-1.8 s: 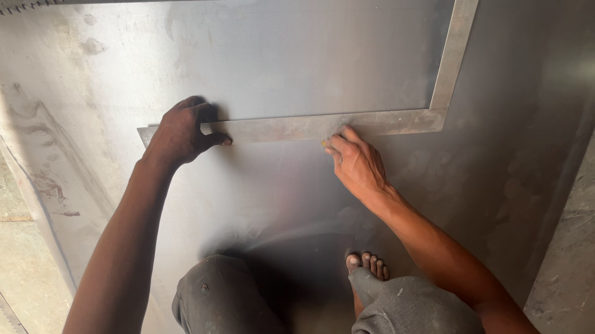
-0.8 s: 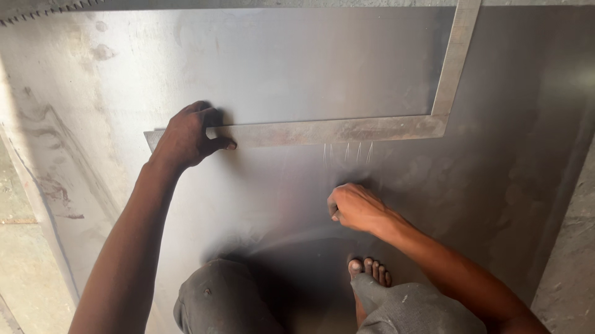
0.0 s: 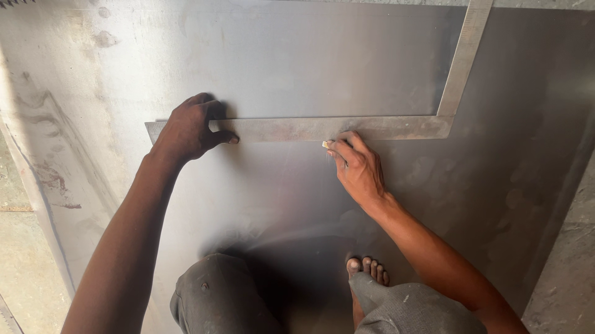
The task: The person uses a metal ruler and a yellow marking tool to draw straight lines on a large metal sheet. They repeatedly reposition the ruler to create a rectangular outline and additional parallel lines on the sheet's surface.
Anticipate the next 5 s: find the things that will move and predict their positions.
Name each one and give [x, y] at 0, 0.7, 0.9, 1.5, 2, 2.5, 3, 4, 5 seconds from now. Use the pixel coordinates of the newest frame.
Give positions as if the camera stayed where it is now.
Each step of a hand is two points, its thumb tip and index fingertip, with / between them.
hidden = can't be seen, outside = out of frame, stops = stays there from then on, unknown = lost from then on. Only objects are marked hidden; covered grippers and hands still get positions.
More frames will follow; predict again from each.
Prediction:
yellow marking tool: [328, 145] [332, 150] [328, 146] [332, 156] [328, 147] [325, 147] [322, 146] hidden [316, 144]
right hand: [330, 151]/[329, 145] [329, 153]/[331, 144] [329, 151]/[328, 145] [331, 161]/[331, 151] [325, 153]/[327, 146] [325, 196]/[325, 196] [326, 152]/[325, 147] [326, 189]/[327, 189] [321, 150]/[321, 148]

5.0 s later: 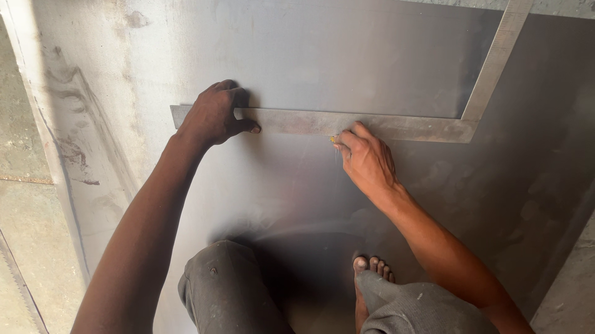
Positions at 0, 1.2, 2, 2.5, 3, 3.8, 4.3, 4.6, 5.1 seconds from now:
yellow marking tool: [335, 139] [344, 166] [320, 142] [319, 161] [318, 140] [304, 139] stops
right hand: [340, 146]/[339, 144] [341, 176]/[341, 169] [319, 147]/[319, 141] [321, 177]/[320, 175] [316, 146]/[317, 140] [305, 147]/[305, 140] [304, 145]/[305, 142] [307, 179]/[308, 177] [305, 144]/[306, 141]

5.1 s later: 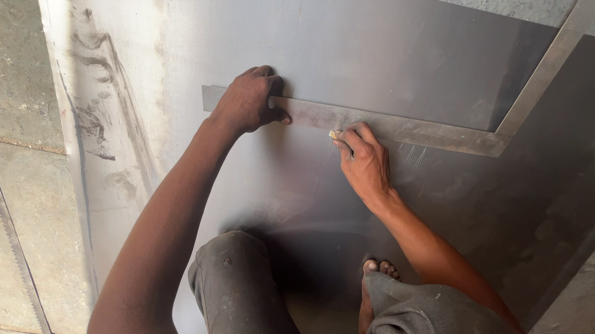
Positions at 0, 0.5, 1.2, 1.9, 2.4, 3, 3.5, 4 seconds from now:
L-shaped metal ruler: [381, 125] [382, 128] [380, 127] [380, 126] [389, 131] [185, 121] [200, 107] [218, 104]
yellow marking tool: [334, 135] [329, 136] [322, 137] [322, 133] [462, 173] [336, 84] [262, 140] hidden
left hand: [284, 124]/[275, 96] [284, 124]/[275, 96] [284, 125]/[274, 96] [283, 124]/[272, 97] [288, 128]/[278, 102] outside [13, 89]/[13, 62] [28, 86]/[33, 61]
right hand: [337, 141]/[339, 138] [331, 181]/[332, 179] [327, 147]/[327, 148] [325, 140]/[327, 138] [467, 177]/[458, 170] [333, 83]/[343, 80] [266, 142]/[269, 140] [273, 138]/[272, 138]

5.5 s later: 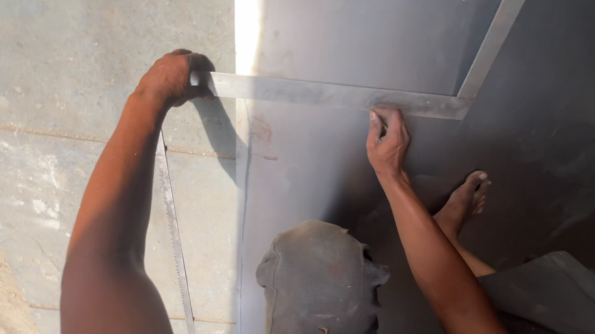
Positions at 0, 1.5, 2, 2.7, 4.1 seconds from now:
L-shaped metal ruler: [353, 97] [328, 96] [330, 94] [327, 96] [331, 93]
yellow marking tool: [382, 123] hidden [241, 100] [258, 108] [340, 120]
right hand: [373, 114]/[377, 109] [257, 148]/[255, 141] [244, 105]/[246, 102] [255, 112]/[255, 106] [350, 119]/[346, 113]

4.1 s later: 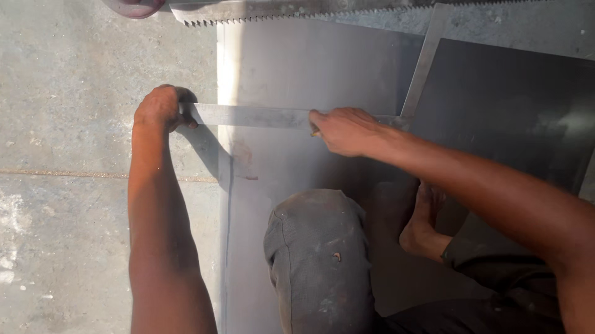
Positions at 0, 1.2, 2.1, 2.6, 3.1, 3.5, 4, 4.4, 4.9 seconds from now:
L-shaped metal ruler: [302, 118] [315, 193] [323, 188] [321, 151] [312, 131] [317, 126] [316, 130] stops
yellow marking tool: [315, 134] outside hidden hidden hidden hidden hidden outside [366, 8]
large hand saw with brown handle: [372, 5] outside outside outside stops
left hand: [187, 133]/[190, 103] [336, 309]/[310, 318] [349, 286]/[323, 293] [340, 241]/[322, 248] [318, 196]/[296, 209] [320, 186]/[303, 198] [321, 187]/[298, 198] [322, 189]/[301, 203] [324, 191]/[301, 205]
right hand: [324, 132]/[320, 129] outside outside outside [364, 4]/outside [360, 3]/outside outside [369, 8]/[359, 6] [362, 17]/[359, 14]

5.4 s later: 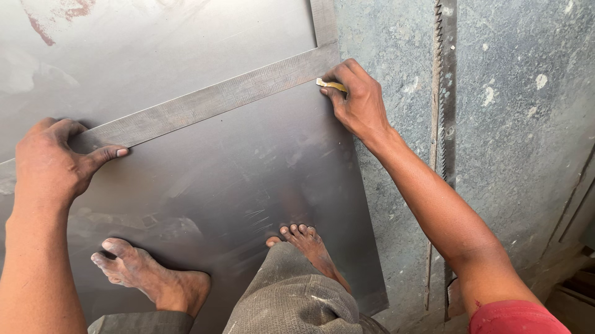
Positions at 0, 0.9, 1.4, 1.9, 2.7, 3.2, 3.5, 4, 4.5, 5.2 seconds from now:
yellow marking tool: [331, 84] [332, 90] [319, 82] [310, 91] [300, 89] [299, 89] [307, 110] [298, 89] hidden hidden
left hand: [124, 156]/[76, 138] [124, 156]/[78, 136] [123, 156]/[77, 137] [124, 155]/[83, 131] [124, 158]/[81, 132] [126, 156]/[83, 131] [122, 155]/[79, 128] [125, 157]/[82, 131] [120, 160]/[79, 136] [80, 184]/[38, 158]
right hand: [323, 89]/[326, 82] [329, 102]/[325, 97] [328, 85]/[327, 83] [304, 96]/[305, 86] [304, 95]/[304, 91] [308, 90]/[310, 94] [304, 120]/[303, 117] [304, 91]/[305, 89] [315, 103]/[317, 101] [288, 117]/[288, 117]

